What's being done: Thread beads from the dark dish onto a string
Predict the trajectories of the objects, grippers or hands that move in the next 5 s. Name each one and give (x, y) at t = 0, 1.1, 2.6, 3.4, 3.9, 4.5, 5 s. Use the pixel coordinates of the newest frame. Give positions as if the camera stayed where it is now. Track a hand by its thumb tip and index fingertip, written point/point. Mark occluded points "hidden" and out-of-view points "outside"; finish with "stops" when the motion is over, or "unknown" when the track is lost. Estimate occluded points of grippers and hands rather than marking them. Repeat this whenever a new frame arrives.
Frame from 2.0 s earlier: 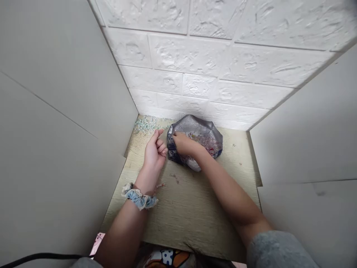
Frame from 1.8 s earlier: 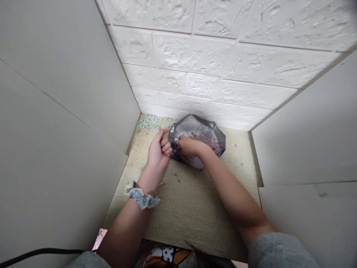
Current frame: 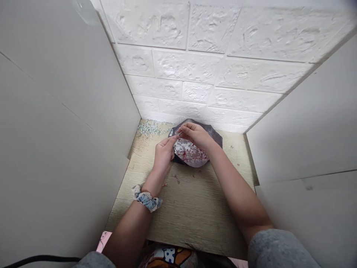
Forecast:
right hand: (179, 128)/(180, 132) (176, 133)/(178, 132) (184, 141)/(183, 145) (187, 149)/(186, 153) (183, 138)/(183, 142) (179, 131)/(180, 131) (178, 132)/(180, 132)

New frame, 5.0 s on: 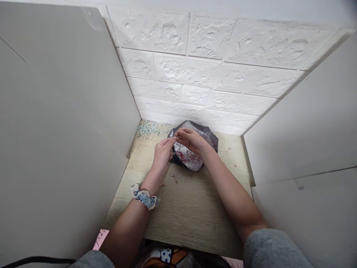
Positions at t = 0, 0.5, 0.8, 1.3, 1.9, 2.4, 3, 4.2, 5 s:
thin beading string: (175, 138) (176, 138) (176, 138) (176, 138) (175, 138) (174, 138) (178, 137) (167, 133) (167, 135)
left hand: (177, 138)/(177, 142) (177, 138)/(177, 142) (177, 137)/(177, 141) (177, 137)/(178, 141) (177, 137)/(178, 140) (176, 137)/(176, 141) (178, 138)/(180, 140) (164, 134)/(166, 135) (166, 135)/(166, 137)
right hand: (177, 132)/(179, 133) (176, 134)/(178, 132) (176, 133)/(178, 132) (176, 133)/(178, 131) (176, 136)/(177, 133) (174, 136)/(174, 137) (179, 132)/(178, 137) (190, 146)/(187, 147) (188, 145)/(181, 145)

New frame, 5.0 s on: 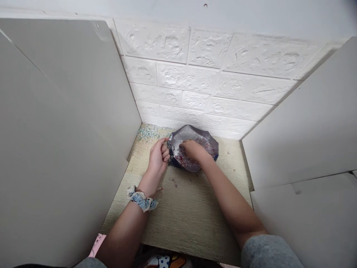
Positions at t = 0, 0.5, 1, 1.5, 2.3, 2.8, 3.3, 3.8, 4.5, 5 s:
thin beading string: (168, 138) (171, 140) (177, 141) (175, 142) (173, 142) stops
left hand: (167, 138)/(167, 141) (170, 140)/(171, 142) (176, 141)/(178, 143) (174, 141)/(177, 143) (174, 140)/(175, 144) stops
right hand: (188, 149)/(180, 149) (183, 146)/(181, 148) (176, 137)/(176, 140) (179, 135)/(176, 137) (177, 136)/(176, 138) stops

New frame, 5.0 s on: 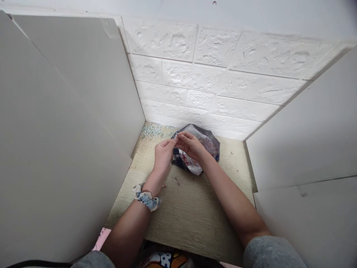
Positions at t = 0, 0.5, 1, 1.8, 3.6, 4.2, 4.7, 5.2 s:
left hand: (177, 139)/(178, 145) (177, 139)/(178, 144) (177, 139)/(177, 145) (178, 139)/(179, 143) (171, 136)/(171, 140) (175, 139)/(175, 143) (174, 138)/(175, 140) (176, 137)/(177, 137)

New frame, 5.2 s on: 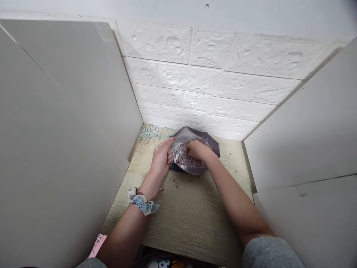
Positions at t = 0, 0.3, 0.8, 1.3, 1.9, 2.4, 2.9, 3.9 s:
left hand: (174, 139)/(175, 139) (173, 139)/(174, 140) (173, 140)/(173, 141) (171, 139)/(172, 139) (178, 142)/(179, 146) (179, 142)/(180, 148) (180, 141)/(180, 148) (179, 141)/(182, 146)
right hand: (191, 154)/(187, 155) (191, 155)/(186, 155) (190, 159)/(185, 160) (188, 158)/(186, 160) (180, 140)/(180, 142) stops

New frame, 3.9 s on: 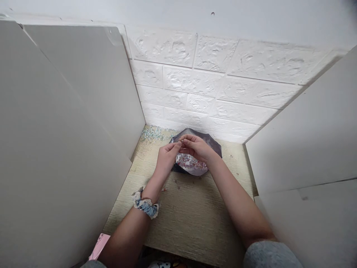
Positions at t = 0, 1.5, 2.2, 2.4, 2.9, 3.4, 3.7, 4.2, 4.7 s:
left hand: (182, 142)/(185, 147) (183, 141)/(181, 153) (184, 143)/(184, 147) (181, 141)/(182, 144) (179, 140)/(181, 144) (178, 141)/(179, 144) (179, 141)/(180, 144) (182, 143)/(184, 143) (184, 143)/(185, 144)
right hand: (181, 141)/(181, 141) (186, 143)/(184, 147) (197, 148)/(188, 148) (197, 160)/(194, 162) (195, 160)/(194, 164) (188, 160)/(183, 160) (187, 160)/(183, 161) (184, 139)/(185, 140) (182, 138)/(183, 139)

